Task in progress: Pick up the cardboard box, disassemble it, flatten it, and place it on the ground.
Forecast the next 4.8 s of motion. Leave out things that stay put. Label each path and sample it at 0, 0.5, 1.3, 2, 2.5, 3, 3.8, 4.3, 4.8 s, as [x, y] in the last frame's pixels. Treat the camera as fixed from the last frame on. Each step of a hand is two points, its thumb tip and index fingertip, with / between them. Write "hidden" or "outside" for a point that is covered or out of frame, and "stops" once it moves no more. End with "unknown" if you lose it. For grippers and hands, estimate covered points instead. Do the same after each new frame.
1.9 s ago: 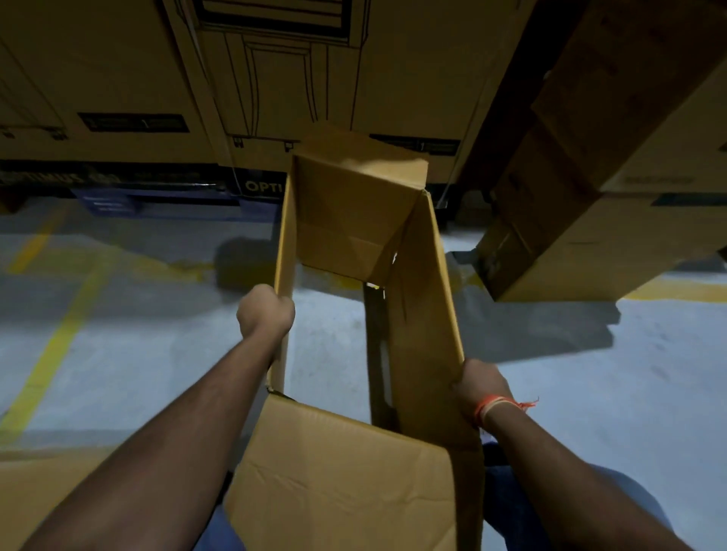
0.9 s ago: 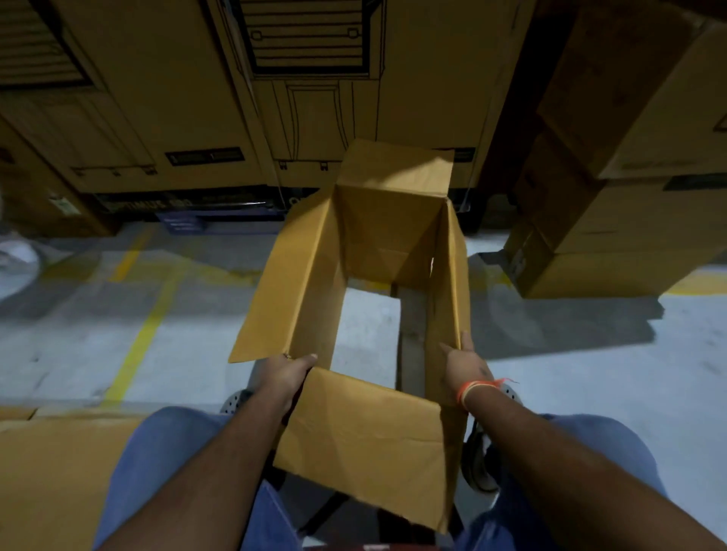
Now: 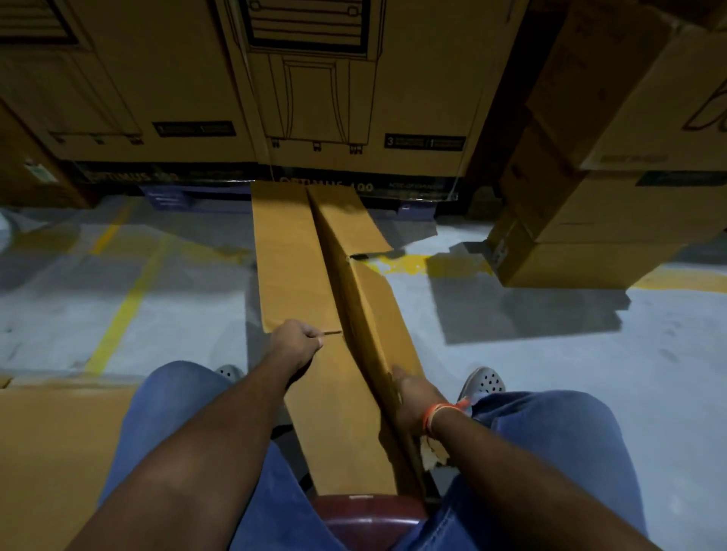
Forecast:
brown cardboard box with white labels: [346, 329] [340, 337] [345, 331] [345, 330] [360, 324] [368, 312] [354, 325] [363, 333] [363, 331]
left hand: [325, 339]/[319, 338] [320, 339]/[320, 339] [314, 341]/[319, 334] [300, 338]/[264, 317] [339, 300]/[343, 292] [379, 307]/[371, 288] [296, 305]/[297, 298] [297, 342]/[291, 335] [308, 326]/[297, 319]
right hand: [403, 411]/[399, 365] [396, 382]/[407, 375] [412, 348]/[423, 343] [409, 340]/[423, 333] [395, 339]/[397, 337] [387, 353]/[393, 346] [378, 339]/[384, 330] [416, 352]/[426, 351] [425, 352]/[442, 355]

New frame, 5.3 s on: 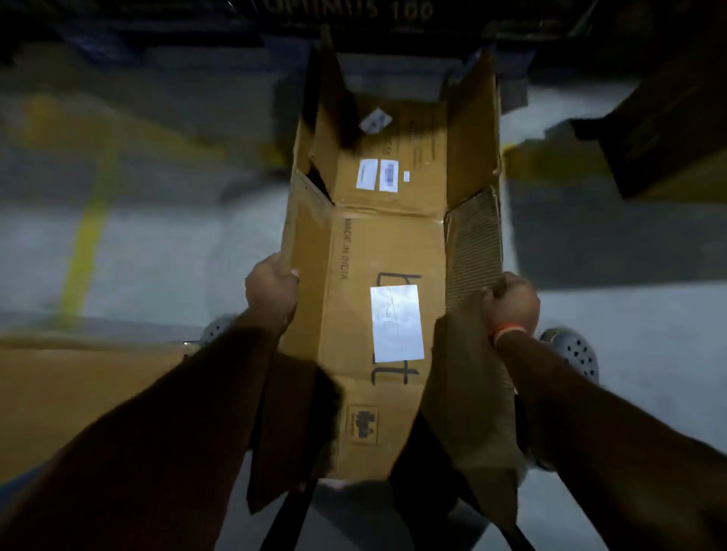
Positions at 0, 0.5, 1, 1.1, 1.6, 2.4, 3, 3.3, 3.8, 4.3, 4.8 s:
brown cardboard box with white labels: [386, 278] [237, 213] outside outside outside stops
left hand: [292, 268]/[292, 266] [75, 263]/[77, 253] outside outside outside [592, 341]/[609, 327] [609, 239]/[627, 226] [642, 182]/[633, 177] unknown
right hand: [488, 289]/[489, 288] [327, 165]/[329, 155] outside outside outside outside outside [702, 222]/outside unknown

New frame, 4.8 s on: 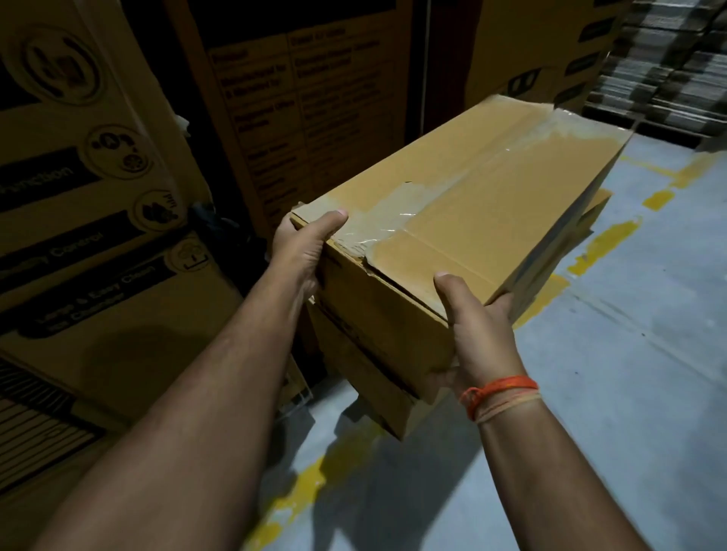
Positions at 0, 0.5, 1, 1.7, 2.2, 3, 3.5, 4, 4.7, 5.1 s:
Crompton ceiling fan cardboard box: [454, 233] [376, 322] [217, 499] outside outside outside outside outside outside outside
left hand: [350, 210]/[320, 208] [173, 414]/[144, 389] outside outside outside outside outside outside outside outside
right hand: [437, 271]/[505, 291] outside/[418, 467] outside outside outside outside outside outside outside outside

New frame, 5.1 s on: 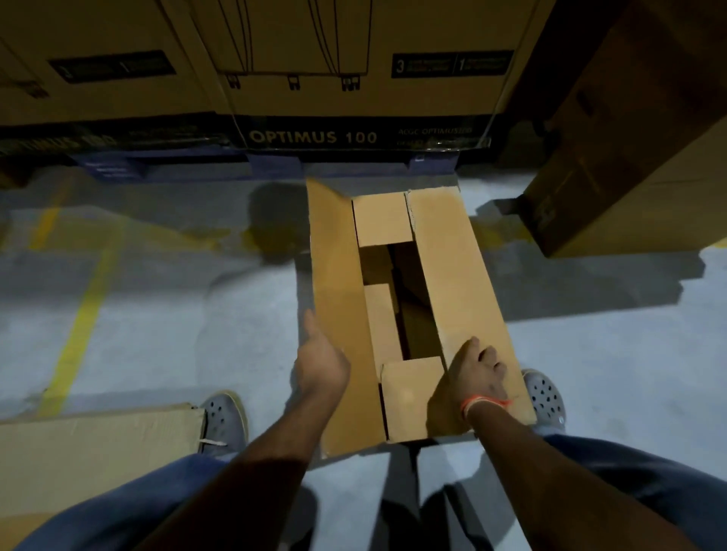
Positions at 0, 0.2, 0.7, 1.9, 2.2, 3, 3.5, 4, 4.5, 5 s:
Crompton ceiling fan cardboard box: [403, 318] [385, 316] [364, 328] [371, 324] [368, 336] [369, 330] [373, 358] [373, 340] [371, 289] [372, 296]
left hand: [337, 348]/[308, 311] [310, 341]/[287, 298] [267, 342]/[241, 304] [340, 371]/[334, 371] [347, 403]/[339, 416] [322, 467]/[312, 443] [350, 450]/[343, 420] [359, 328]/[346, 292] [367, 234]/[352, 184] [341, 263]/[335, 214]
right hand: [453, 382]/[475, 340] [439, 367]/[458, 316] [421, 358]/[438, 334] [375, 378]/[383, 363] [395, 406]/[396, 387] [392, 464]/[390, 405] [385, 463]/[384, 411] [384, 328]/[391, 288] [388, 236]/[385, 185] [375, 264]/[372, 208]

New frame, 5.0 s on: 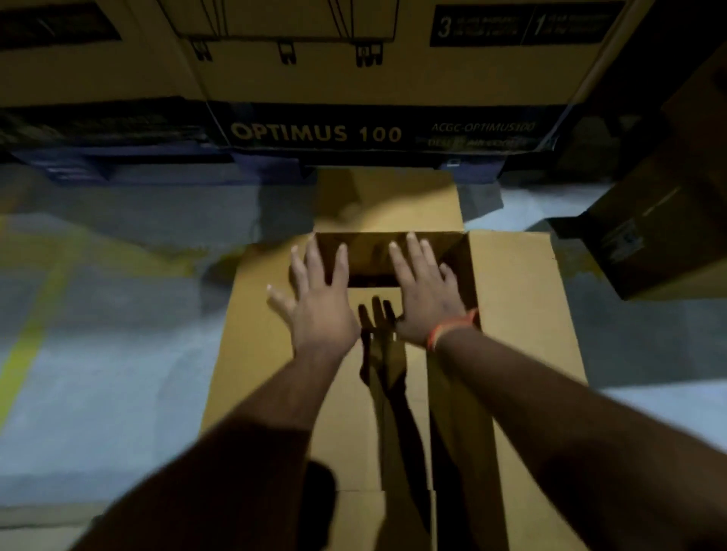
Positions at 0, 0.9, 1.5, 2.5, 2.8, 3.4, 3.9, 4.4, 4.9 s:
Crompton ceiling fan cardboard box: [392, 369] [444, 339] [489, 313] [443, 361] [451, 364] [443, 357] [438, 366] [408, 367] [418, 367]
left hand: [348, 316]/[341, 246] [247, 383]/[271, 299] [211, 380]/[249, 261] [235, 374]/[244, 297] [287, 360]/[295, 314] [298, 359]/[297, 324] [320, 487]/[238, 400] outside outside
right hand: [397, 318]/[396, 239] outside/[335, 523] [356, 406]/[374, 328] outside/[467, 476] [613, 502]/[619, 410] [602, 471]/[664, 376] [714, 537]/outside outside outside

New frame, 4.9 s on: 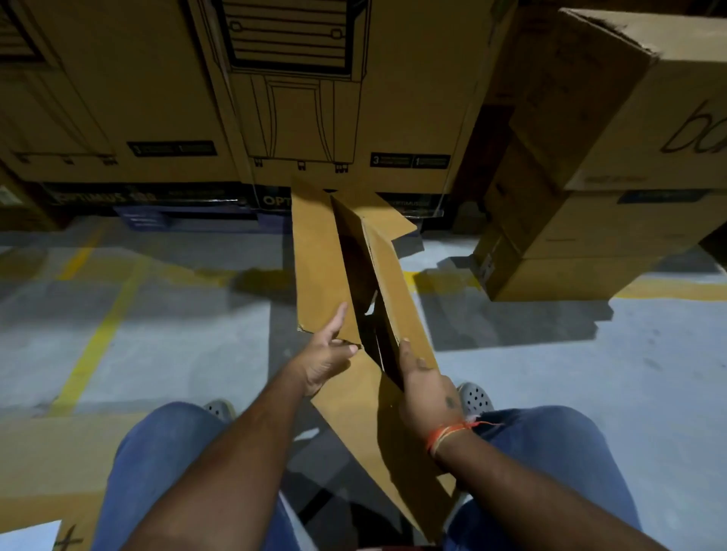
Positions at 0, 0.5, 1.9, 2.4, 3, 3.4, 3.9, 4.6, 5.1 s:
Crompton ceiling fan cardboard box: [369, 335] [363, 324] [369, 373] [369, 373] [367, 363] [357, 341] [274, 292] outside outside
left hand: [360, 351]/[352, 307] [386, 323]/[344, 292] [334, 357]/[336, 345] [325, 362]/[314, 351] [307, 357]/[296, 361] [298, 317]/[293, 321] [192, 290]/[186, 290] outside outside
right hand: [417, 388]/[408, 332] [381, 405]/[369, 344] [391, 366]/[398, 354] [411, 373]/[422, 372] [424, 374]/[430, 376] [409, 337]/[411, 341] [315, 316]/[315, 319] outside/[8, 428] outside

